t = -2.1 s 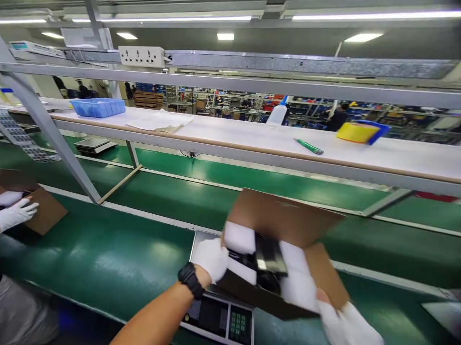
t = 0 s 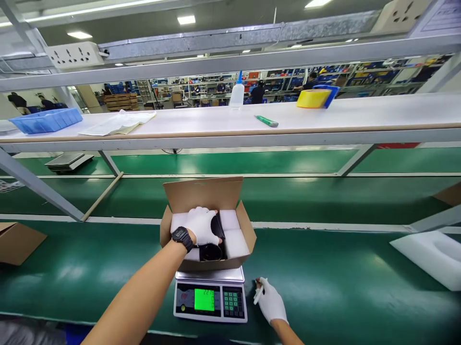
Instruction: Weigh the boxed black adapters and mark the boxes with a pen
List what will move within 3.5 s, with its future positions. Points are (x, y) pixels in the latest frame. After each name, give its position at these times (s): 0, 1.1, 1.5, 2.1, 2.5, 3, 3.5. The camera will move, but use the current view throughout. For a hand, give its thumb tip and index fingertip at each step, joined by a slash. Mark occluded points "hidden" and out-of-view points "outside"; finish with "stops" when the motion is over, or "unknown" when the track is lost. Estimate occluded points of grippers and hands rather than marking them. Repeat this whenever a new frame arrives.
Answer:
brown cardboard box with foam inserts: (207, 230) (207, 230) (207, 230) (215, 234) (205, 239) (201, 240) (202, 240)
white pen: (259, 292) (260, 293) (259, 290) (286, 280) (289, 241) (218, 218) (222, 219)
left hand: (223, 228)/(216, 215) (223, 234)/(215, 220) (224, 241)/(217, 224) (207, 213)/(200, 202) (209, 271)/(207, 254) (205, 271)/(207, 255) (203, 270)/(206, 254)
right hand: (260, 287)/(254, 282) (261, 287)/(257, 281) (261, 284)/(256, 280) (275, 265)/(270, 267) (249, 231)/(252, 240) (205, 224)/(206, 234) (208, 223)/(208, 232)

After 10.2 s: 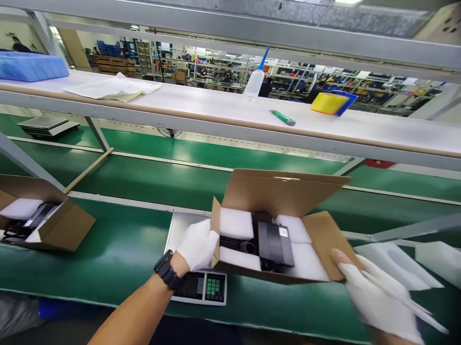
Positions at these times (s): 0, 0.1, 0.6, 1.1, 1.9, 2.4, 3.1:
brown cardboard box with foam inserts: (270, 235) (233, 230) (200, 222) (200, 222) (204, 231) stops
white pen: (396, 295) (318, 265) (272, 260) (282, 262) (316, 270) (217, 217) (221, 218)
left hand: (202, 229)/(208, 235) (185, 229)/(191, 234) (138, 257)/(144, 257) (137, 252)/(139, 256) (207, 265)/(206, 249) (199, 269)/(203, 252) (199, 269)/(204, 252)
right hand: (328, 251)/(331, 258) (285, 240)/(285, 245) (257, 248)/(254, 252) (248, 288)/(244, 286) (267, 245)/(260, 254) (203, 219)/(204, 230) (206, 219)/(206, 230)

